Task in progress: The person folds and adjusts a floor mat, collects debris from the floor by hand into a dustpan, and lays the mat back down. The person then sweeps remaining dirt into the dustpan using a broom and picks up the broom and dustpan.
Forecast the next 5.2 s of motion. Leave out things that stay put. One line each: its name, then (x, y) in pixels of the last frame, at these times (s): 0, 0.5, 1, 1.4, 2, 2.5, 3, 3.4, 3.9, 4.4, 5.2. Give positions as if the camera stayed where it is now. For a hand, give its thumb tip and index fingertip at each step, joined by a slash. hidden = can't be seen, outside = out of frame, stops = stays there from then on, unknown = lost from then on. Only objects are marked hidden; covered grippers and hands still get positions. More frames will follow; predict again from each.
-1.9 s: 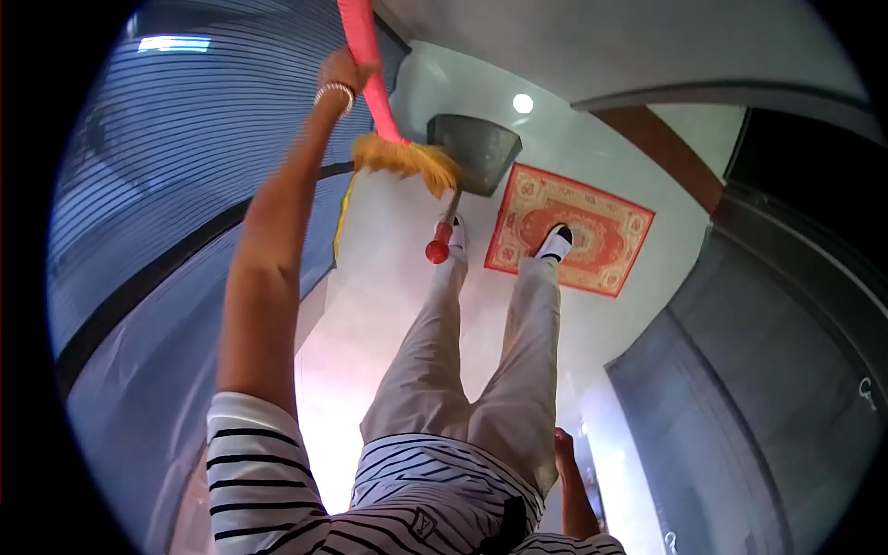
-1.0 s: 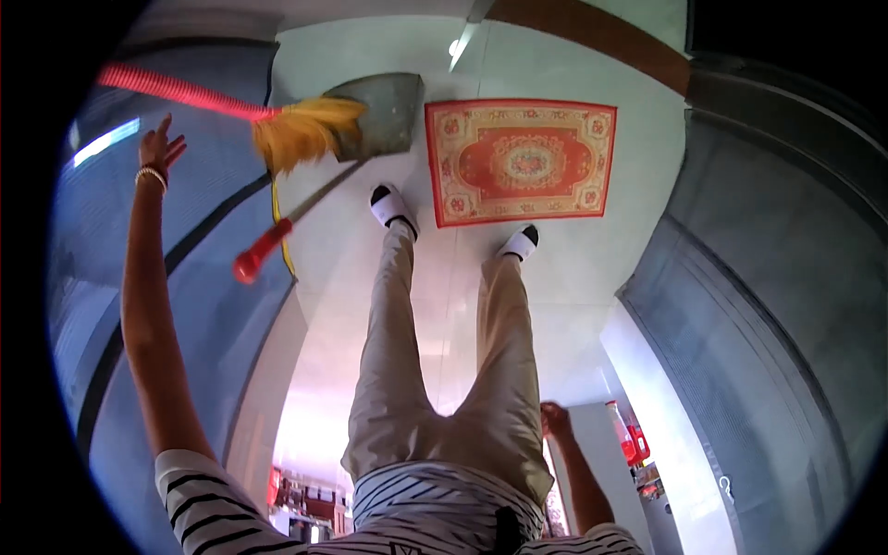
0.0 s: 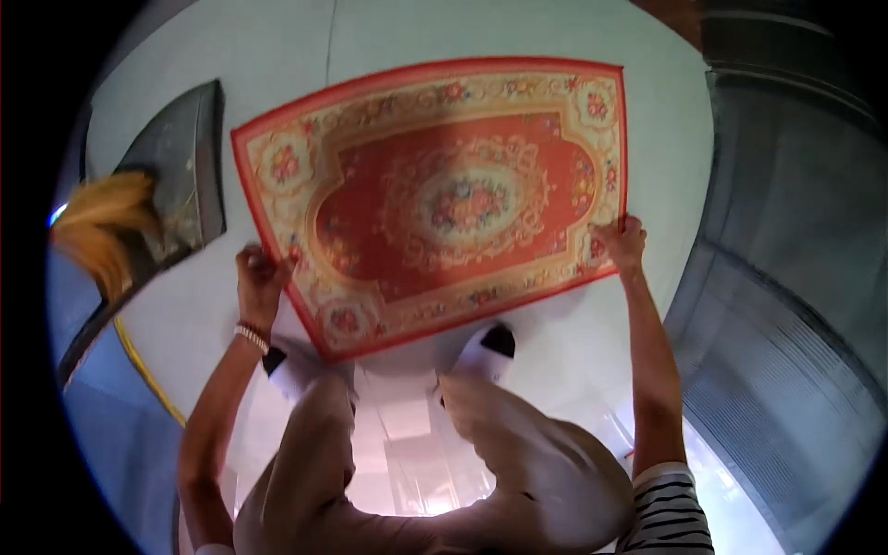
red floral floor mat: (465, 205) (451, 223) (438, 212) (443, 211) (430, 224) (345, 258) (363, 249) (371, 242) (371, 262) (313, 284) (236, 262)
left hand: (282, 261)/(268, 246) (313, 292)/(318, 283) (305, 286)/(308, 277) (310, 282)/(310, 266) (250, 191)/(249, 174) (325, 293)/(331, 267) (352, 342)/(367, 321) (361, 350)/(377, 332) (365, 354)/(381, 335) (364, 336)/(369, 306) (346, 339)/(344, 299)
right hand: (593, 228)/(618, 224) (622, 232)/(623, 213) (512, 56)/(532, 45) (482, 62)/(500, 61) (515, 45)/(515, 52) (544, 39)/(541, 44) (546, 38)/(544, 46) (533, 53)/(545, 52) (517, 98)/(524, 94) (251, 74)/(271, 67) (160, 226)/(154, 233)

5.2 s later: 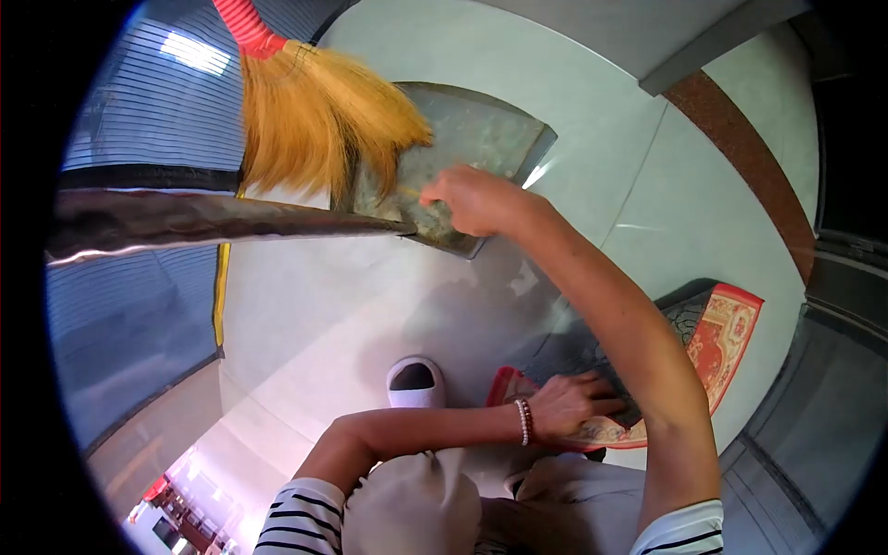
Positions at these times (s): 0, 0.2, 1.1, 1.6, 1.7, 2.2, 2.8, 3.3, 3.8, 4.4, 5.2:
red floral floor mat: (680, 358) (690, 357) (680, 375) (688, 377) (684, 375) (682, 376) (676, 379) (655, 385) (622, 392) (622, 393) (669, 390)
left hand: (597, 430)/(619, 402) (600, 435)/(621, 405) (595, 413)/(627, 406) (602, 421)/(631, 409) (599, 418)/(628, 406) (598, 415)/(627, 406) (596, 422)/(625, 410) (596, 420)/(620, 405) (591, 422)/(614, 401) (592, 415)/(614, 402) (596, 415)/(623, 404)
right hand: (454, 209)/(428, 203) (473, 203)/(440, 189) (685, 255)/(684, 225) (713, 270)/(720, 272) (710, 281)/(718, 281) (703, 291)/(699, 283) (686, 297)/(684, 291) (597, 211)/(609, 209) (426, 171)/(432, 177) (470, 186)/(431, 182) (570, 257)/(553, 220)

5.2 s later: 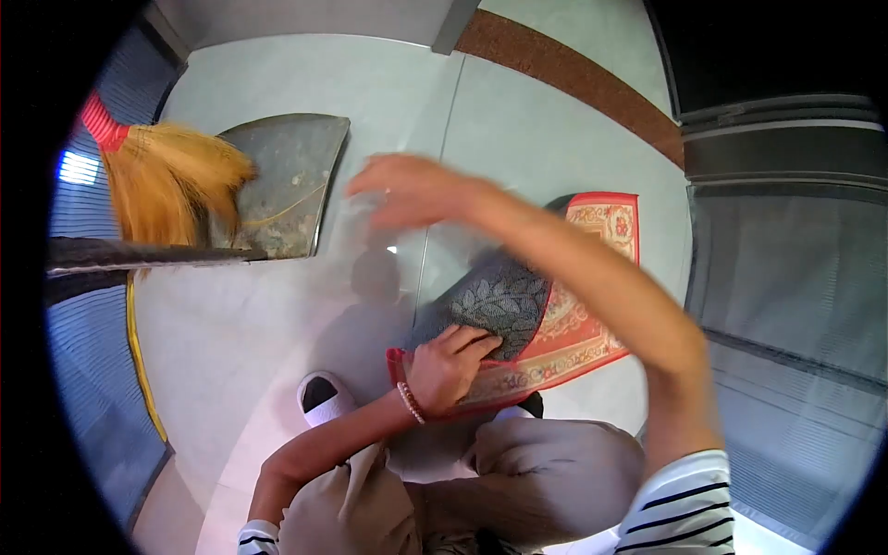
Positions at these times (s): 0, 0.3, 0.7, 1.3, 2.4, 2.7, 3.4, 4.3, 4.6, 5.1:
red floral floor mat: (541, 308) (550, 301) (552, 298) (536, 295) (513, 296) (512, 297) (509, 296) (536, 296) (543, 297) (535, 297)
left hand: (477, 362)/(496, 340) (475, 351)/(495, 334) (452, 304)/(462, 288) (408, 240)/(411, 227) (446, 178)/(439, 175) (443, 187)/(447, 175) (323, 136)/(315, 136) (405, 292)/(377, 275) (393, 301)/(389, 298) (406, 325)/(411, 315)
right hand: (374, 222)/(349, 197) (546, 182)/(537, 173) (577, 207)/(574, 180) (610, 304)/(637, 299) (614, 307)/(639, 306) (612, 308)/(638, 304) (614, 309)/(640, 305) (621, 304)/(634, 301) (647, 302)/(647, 299) (627, 304)/(641, 298)

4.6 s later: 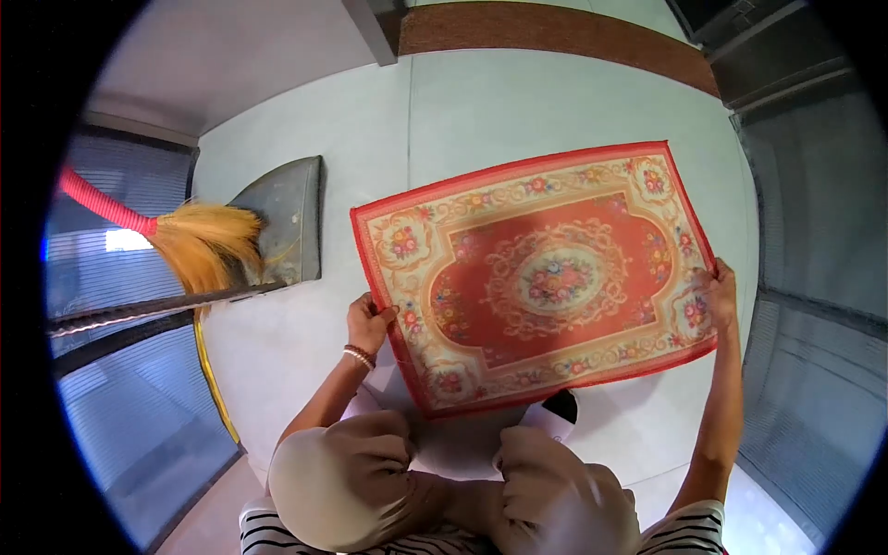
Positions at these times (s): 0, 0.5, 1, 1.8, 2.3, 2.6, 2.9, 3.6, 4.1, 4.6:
red floral floor mat: (551, 282) (550, 282) (552, 277) (558, 264) (566, 250) (566, 253) (560, 254) (573, 254) (545, 268) (515, 286)
left hand: (393, 308)/(389, 305) (402, 329)/(404, 319) (409, 358)/(414, 353) (382, 195)/(402, 205) (594, 147)/(579, 160) (549, 108)/(547, 114) (545, 118)/(543, 123) (582, 116)/(559, 125) (277, 135)/(266, 156) (243, 248)/(243, 183)
right hand: (698, 269)/(699, 265) (684, 274)/(702, 264) (605, 168)/(594, 143) (562, 203)/(554, 191) (558, 203)/(553, 191) (559, 208)/(554, 193) (558, 210)/(552, 196) (563, 214)/(556, 200) (556, 220)/(553, 208) (562, 244)/(555, 231)

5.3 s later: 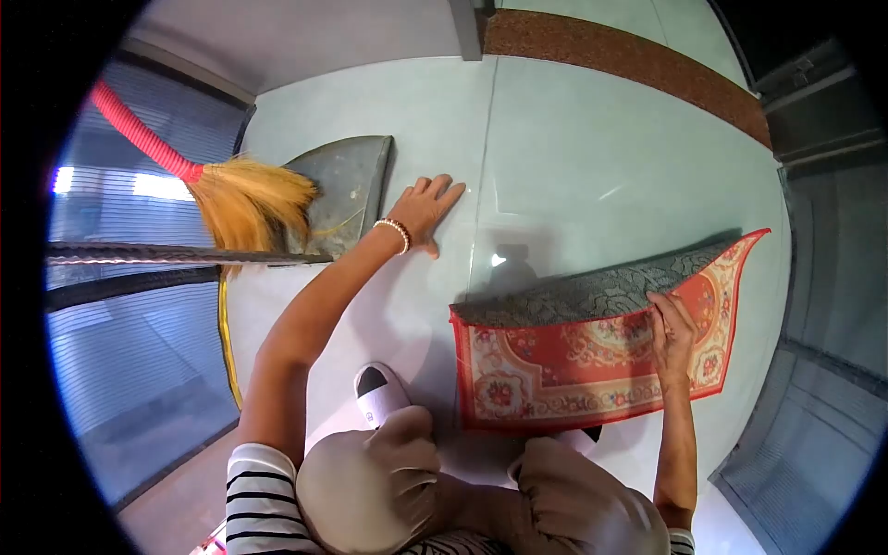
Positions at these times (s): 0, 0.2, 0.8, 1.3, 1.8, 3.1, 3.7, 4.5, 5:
left hand: (428, 254)/(461, 187) (454, 226)/(461, 201) (414, 191)/(417, 181) (462, 222)/(480, 195) (545, 325)/(557, 312) (410, 198)/(412, 183) (491, 227)/(520, 213) (425, 262)/(420, 200) (423, 248)/(427, 226)
right hand: (659, 309)/(655, 295) (659, 306)/(656, 292) (659, 308)/(657, 295) (662, 329)/(660, 314) (660, 327)/(660, 313) (660, 324)/(660, 311) (658, 322)/(656, 308) (656, 290)/(653, 280) (652, 300)/(650, 288)

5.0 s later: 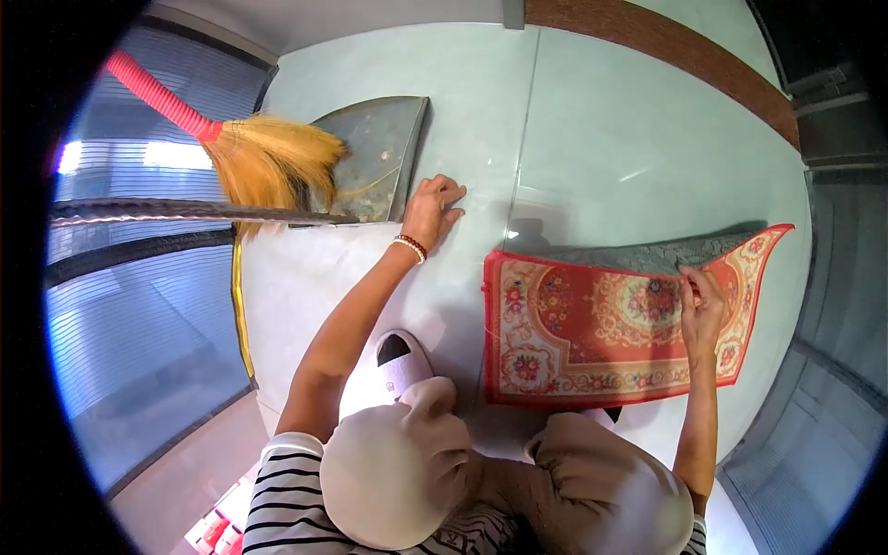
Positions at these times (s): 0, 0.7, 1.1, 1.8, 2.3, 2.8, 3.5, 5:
left hand: (457, 212)/(462, 190) (458, 197)/(459, 191) (367, 141)/(365, 142) (305, 146)/(303, 135) (341, 162)/(334, 161) (333, 185)/(335, 160) (439, 195)/(434, 186) (342, 152)/(334, 124)
right hand: (687, 282)/(686, 269) (689, 288)/(688, 276) (689, 290)/(687, 276) (689, 289)/(688, 278) (689, 288)/(687, 278) (689, 290)/(687, 278) (687, 289)/(685, 278) (684, 238)/(682, 227)

